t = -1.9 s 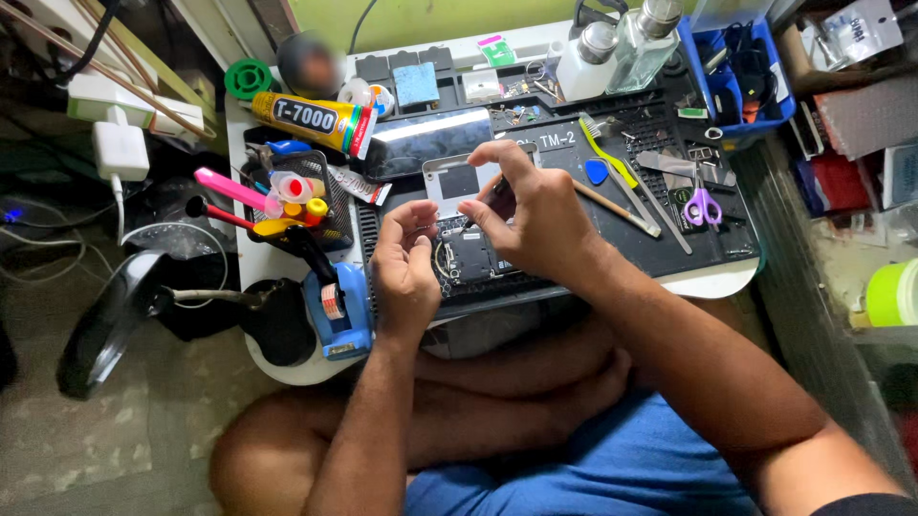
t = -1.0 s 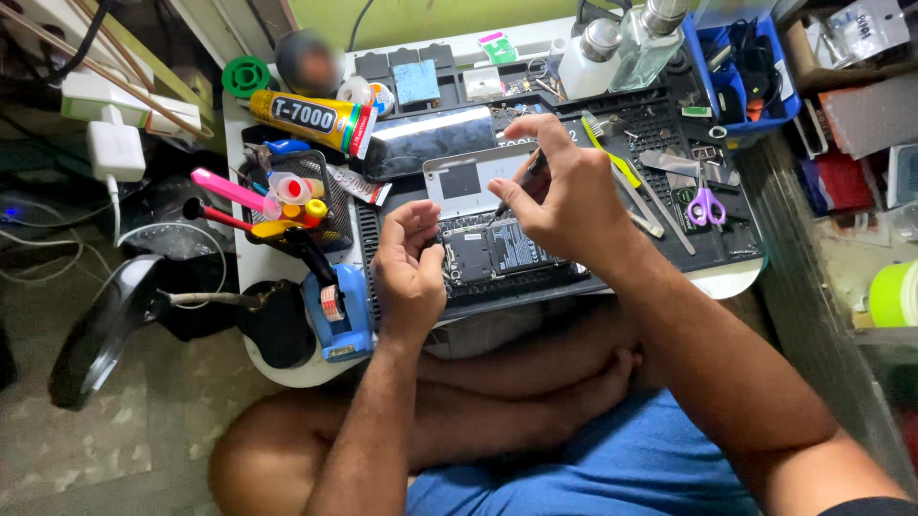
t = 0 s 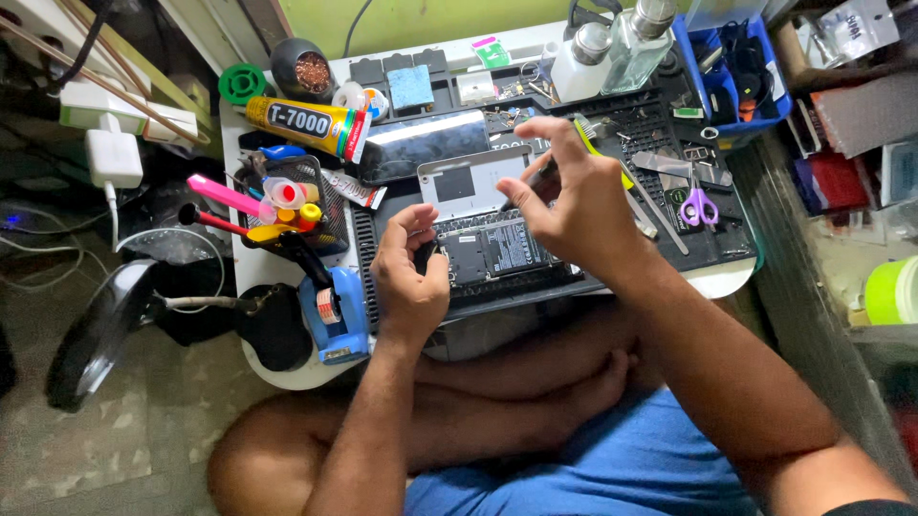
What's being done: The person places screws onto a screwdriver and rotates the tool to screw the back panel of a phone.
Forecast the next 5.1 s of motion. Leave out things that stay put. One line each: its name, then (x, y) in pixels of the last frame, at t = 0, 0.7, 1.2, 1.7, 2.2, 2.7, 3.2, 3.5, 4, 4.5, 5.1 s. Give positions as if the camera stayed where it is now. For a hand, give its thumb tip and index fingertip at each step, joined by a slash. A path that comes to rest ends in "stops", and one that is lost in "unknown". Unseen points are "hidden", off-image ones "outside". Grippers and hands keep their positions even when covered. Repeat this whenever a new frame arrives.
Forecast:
black precision screwdriver: (529, 181) (493, 185) (508, 189) (510, 190) (508, 198) (603, 186) (607, 192) (605, 221) (607, 224) (597, 237) (598, 241)
left hand: (432, 259)/(428, 208) (447, 244)/(439, 208) (461, 234)/(458, 231) (468, 237)/(462, 233) (476, 243)/(467, 236) (505, 267)/(474, 226) (512, 277)/(477, 222) stops
right hand: (501, 185)/(514, 138) (472, 183)/(483, 137) (484, 197)/(493, 145) (486, 195)/(490, 146) (486, 198)/(491, 150) (580, 189)/(595, 143) (576, 193)/(590, 150) (580, 225)/(582, 183) (585, 227)/(586, 185) (577, 249)/(573, 202) (580, 251)/(568, 228)

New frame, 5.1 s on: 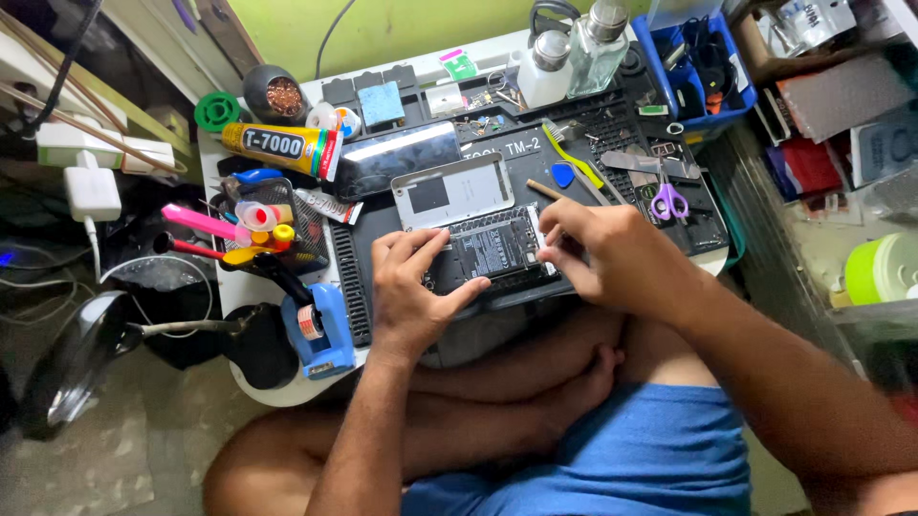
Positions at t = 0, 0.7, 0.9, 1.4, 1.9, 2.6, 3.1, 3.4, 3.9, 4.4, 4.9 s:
black precision screwdriver: (564, 244) (563, 242) (562, 238) (560, 239) (561, 239) (560, 207) (454, 186) (438, 193) (450, 189) (465, 184) (469, 183)
left hand: (486, 283)/(448, 231) (487, 283)/(449, 231) (486, 284)/(446, 231) (484, 282)/(447, 231) (487, 283)/(447, 233) (472, 271)/(442, 232) (412, 273)/(382, 214) (408, 272)/(388, 215) (408, 244)/(400, 216) (428, 221)/(411, 207) (423, 218)/(414, 207)
right hand: (548, 254)/(533, 232) (549, 252)/(532, 220) (542, 251)/(535, 217) (544, 252)/(540, 224) (541, 253)/(536, 219) (541, 227)/(534, 171) (435, 194)/(448, 138) (421, 201)/(427, 149) (435, 186)/(454, 139) (449, 177)/(470, 137) (453, 173)/(474, 134)

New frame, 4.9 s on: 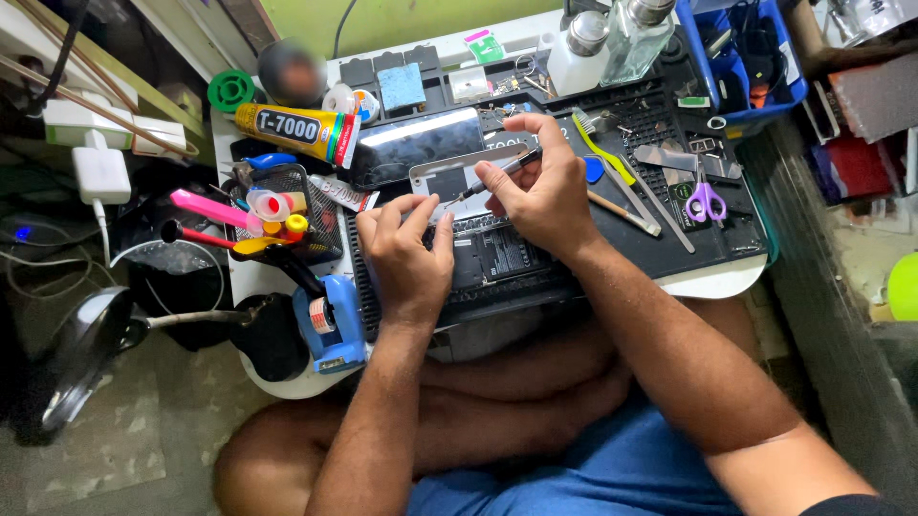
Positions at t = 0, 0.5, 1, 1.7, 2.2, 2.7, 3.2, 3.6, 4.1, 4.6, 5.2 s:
black precision screwdriver: (496, 176) (501, 174) (504, 172) (537, 181) (550, 187) (569, 200) (607, 191) (610, 194) (633, 185) (640, 196) (642, 208)
left hand: (445, 211)/(436, 199) (448, 207)/(443, 206) (458, 211)/(446, 197) (444, 209)/(441, 192) (495, 230)/(488, 222) (509, 236)/(504, 234) (533, 234)/(527, 230) (536, 235)/(533, 235) (538, 261)/(531, 232) (546, 272)/(523, 207) (551, 272)/(531, 211)
right hand: (479, 165)/(503, 124) (483, 162)/(507, 122) (481, 163)/(506, 121) (517, 176)/(536, 136) (527, 191)/(551, 140) (536, 207)/(559, 154) (574, 196)/(603, 139) (576, 207)/(604, 138) (620, 184)/(669, 126) (612, 207)/(696, 145) (614, 216)/(702, 158)

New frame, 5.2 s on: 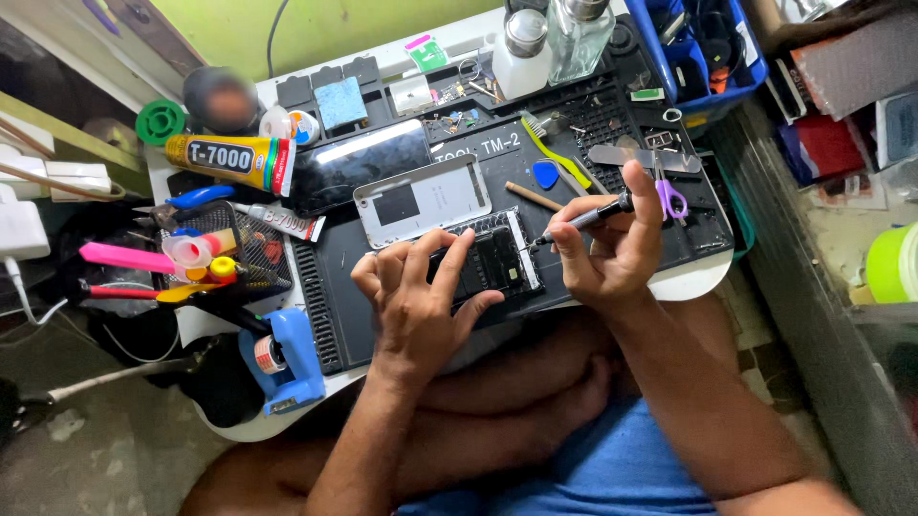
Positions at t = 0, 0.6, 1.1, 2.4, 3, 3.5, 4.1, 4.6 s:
black precision screwdriver: (582, 221) (571, 235) (582, 233) (592, 225) (592, 227) (590, 227) (514, 222) (431, 229)
left hand: (500, 291)/(471, 230) (495, 290)/(466, 230) (495, 290)/(466, 230) (496, 292)/(471, 233) (498, 292)/(470, 232) (497, 292)/(467, 231) (389, 263)/(387, 242) (418, 274)/(415, 266)
right hand: (557, 229)/(637, 165) (541, 245)/(597, 180) (555, 239)/(617, 181) (566, 227)/(641, 171) (566, 229)/(642, 174) (563, 230)/(633, 174) (489, 227)/(554, 153) (403, 238)/(410, 173)

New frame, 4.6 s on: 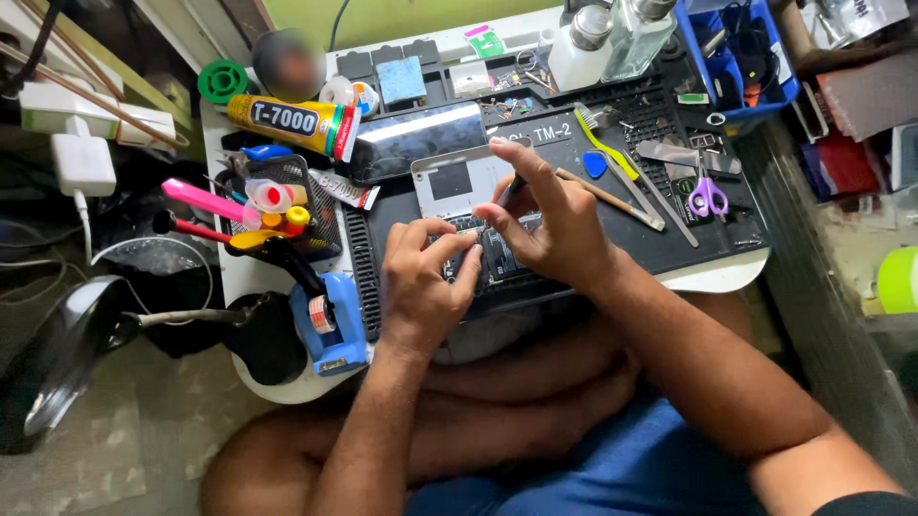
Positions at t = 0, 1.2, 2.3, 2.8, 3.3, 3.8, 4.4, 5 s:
black precision screwdriver: (506, 198) (486, 209) (489, 200) (485, 202) (472, 174) (483, 175) (491, 180) (506, 195)
left hand: (478, 246)/(476, 238) (477, 248)/(471, 242) (478, 245)/(429, 207) (475, 247)/(410, 189) (473, 245)/(413, 186) (465, 232)/(437, 207) (456, 224)/(450, 223) (466, 236)/(450, 220)
right hand: (476, 206)/(496, 140) (487, 216)/(459, 180) (477, 209)/(479, 183) (477, 213)/(480, 190) (457, 183)/(458, 149) (463, 180)/(475, 142) (469, 188)/(478, 149) (490, 202)/(489, 162)

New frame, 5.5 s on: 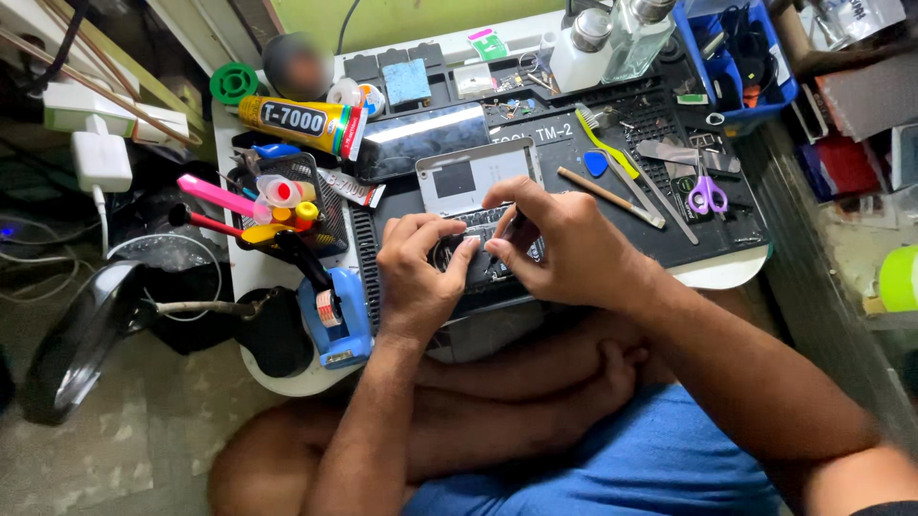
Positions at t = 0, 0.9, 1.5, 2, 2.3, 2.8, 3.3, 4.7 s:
black precision screwdriver: (509, 231) (493, 248) (491, 250) (488, 249) (488, 248) (490, 174) (477, 173) (500, 177)
left hand: (477, 239)/(464, 226) (477, 240)/(464, 238) (472, 240)/(462, 242) (471, 239)/(462, 240) (473, 239)/(464, 243) (435, 240)/(414, 202) (438, 232)/(424, 198) (458, 223)/(453, 213)
right hand: (498, 241)/(482, 203) (485, 254)/(472, 226) (490, 264)/(458, 225) (486, 261)/(471, 238) (485, 259)/(476, 237) (475, 181)/(478, 139) (464, 178)/(472, 135) (478, 172)/(496, 129)

